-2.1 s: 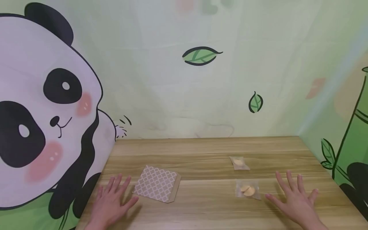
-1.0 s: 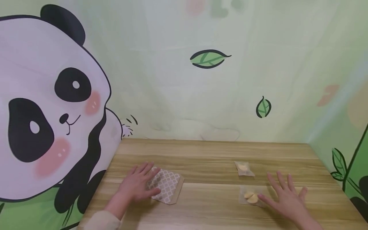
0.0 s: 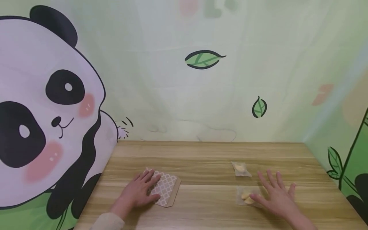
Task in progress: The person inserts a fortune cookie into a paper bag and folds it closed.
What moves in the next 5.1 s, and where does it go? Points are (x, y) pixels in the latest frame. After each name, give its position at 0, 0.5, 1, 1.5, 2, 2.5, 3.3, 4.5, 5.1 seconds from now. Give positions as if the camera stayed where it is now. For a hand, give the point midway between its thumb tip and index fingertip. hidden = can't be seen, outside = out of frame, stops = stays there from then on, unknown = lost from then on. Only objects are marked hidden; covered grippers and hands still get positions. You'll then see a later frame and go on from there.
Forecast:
patterned brown paper bag: (160, 188) (164, 195) (176, 210) (180, 213) (183, 215) (182, 214) (182, 214) (181, 211) (181, 209)
left hand: (160, 179) (164, 187) (174, 203) (179, 206) (187, 207) (187, 206) (187, 207) (184, 202) (184, 200)
right hand: (247, 177) (238, 178) (234, 179) (233, 179) (217, 186) (197, 206) (195, 210) (194, 206) (205, 190)

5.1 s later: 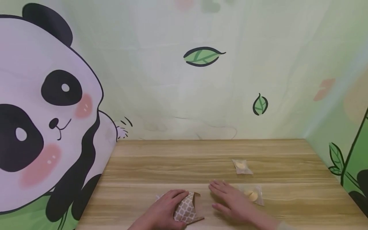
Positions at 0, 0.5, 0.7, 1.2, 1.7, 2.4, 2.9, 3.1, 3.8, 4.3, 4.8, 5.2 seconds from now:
fortune cookie in clear wrapper: (241, 167) (241, 167) (241, 167) (240, 166) (239, 166) (226, 168) (203, 185) (199, 189) (200, 193) (201, 196) (198, 196) (197, 197)
right hand: (206, 189) (231, 160) (235, 158) (237, 158) (235, 159) (223, 162) (204, 178) (200, 183) (203, 185) (204, 187) (199, 185) (198, 187)

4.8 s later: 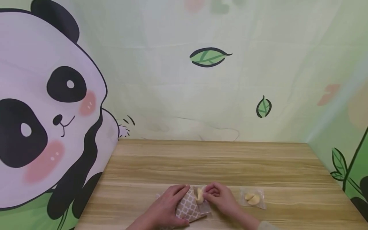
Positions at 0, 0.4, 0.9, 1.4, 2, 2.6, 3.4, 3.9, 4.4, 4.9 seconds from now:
fortune cookie in clear wrapper: (252, 199) (252, 199) (252, 199) (252, 199) (252, 199) (252, 199) (239, 197) (214, 198) (213, 198) (207, 198)
right hand: (200, 187) (200, 189) (199, 190) (198, 193) (213, 184) (238, 179) (233, 184) (213, 186) (211, 186) (206, 186)

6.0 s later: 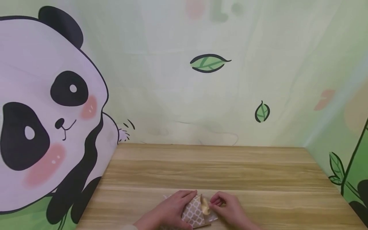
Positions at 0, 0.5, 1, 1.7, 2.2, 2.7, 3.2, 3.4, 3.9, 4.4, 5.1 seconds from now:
patterned brown paper bag: (191, 211) (191, 211) (192, 212) (192, 212) (192, 212) (192, 211) (195, 203) (195, 198) (197, 195) (202, 200) (200, 197)
fortune cookie in clear wrapper: (205, 207) (207, 207) (204, 205) hidden hidden hidden hidden hidden (197, 187) hidden hidden
left hand: (192, 201) (192, 200) (193, 201) (193, 201) (193, 201) (194, 200) (195, 192) (194, 187) (193, 182) (194, 178) (191, 175)
right hand: (205, 197) (207, 198) (203, 197) (199, 201) (198, 201) (201, 195) (213, 187) (208, 184) (205, 177) (207, 173) (210, 176)

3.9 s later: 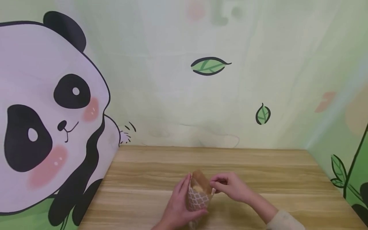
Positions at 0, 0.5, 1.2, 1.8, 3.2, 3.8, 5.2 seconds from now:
patterned brown paper bag: (198, 197) (203, 202) (201, 199) (202, 201) (204, 204) stops
left hand: (194, 184) (195, 180) (192, 177) (192, 175) (190, 177) (188, 179) (196, 180)

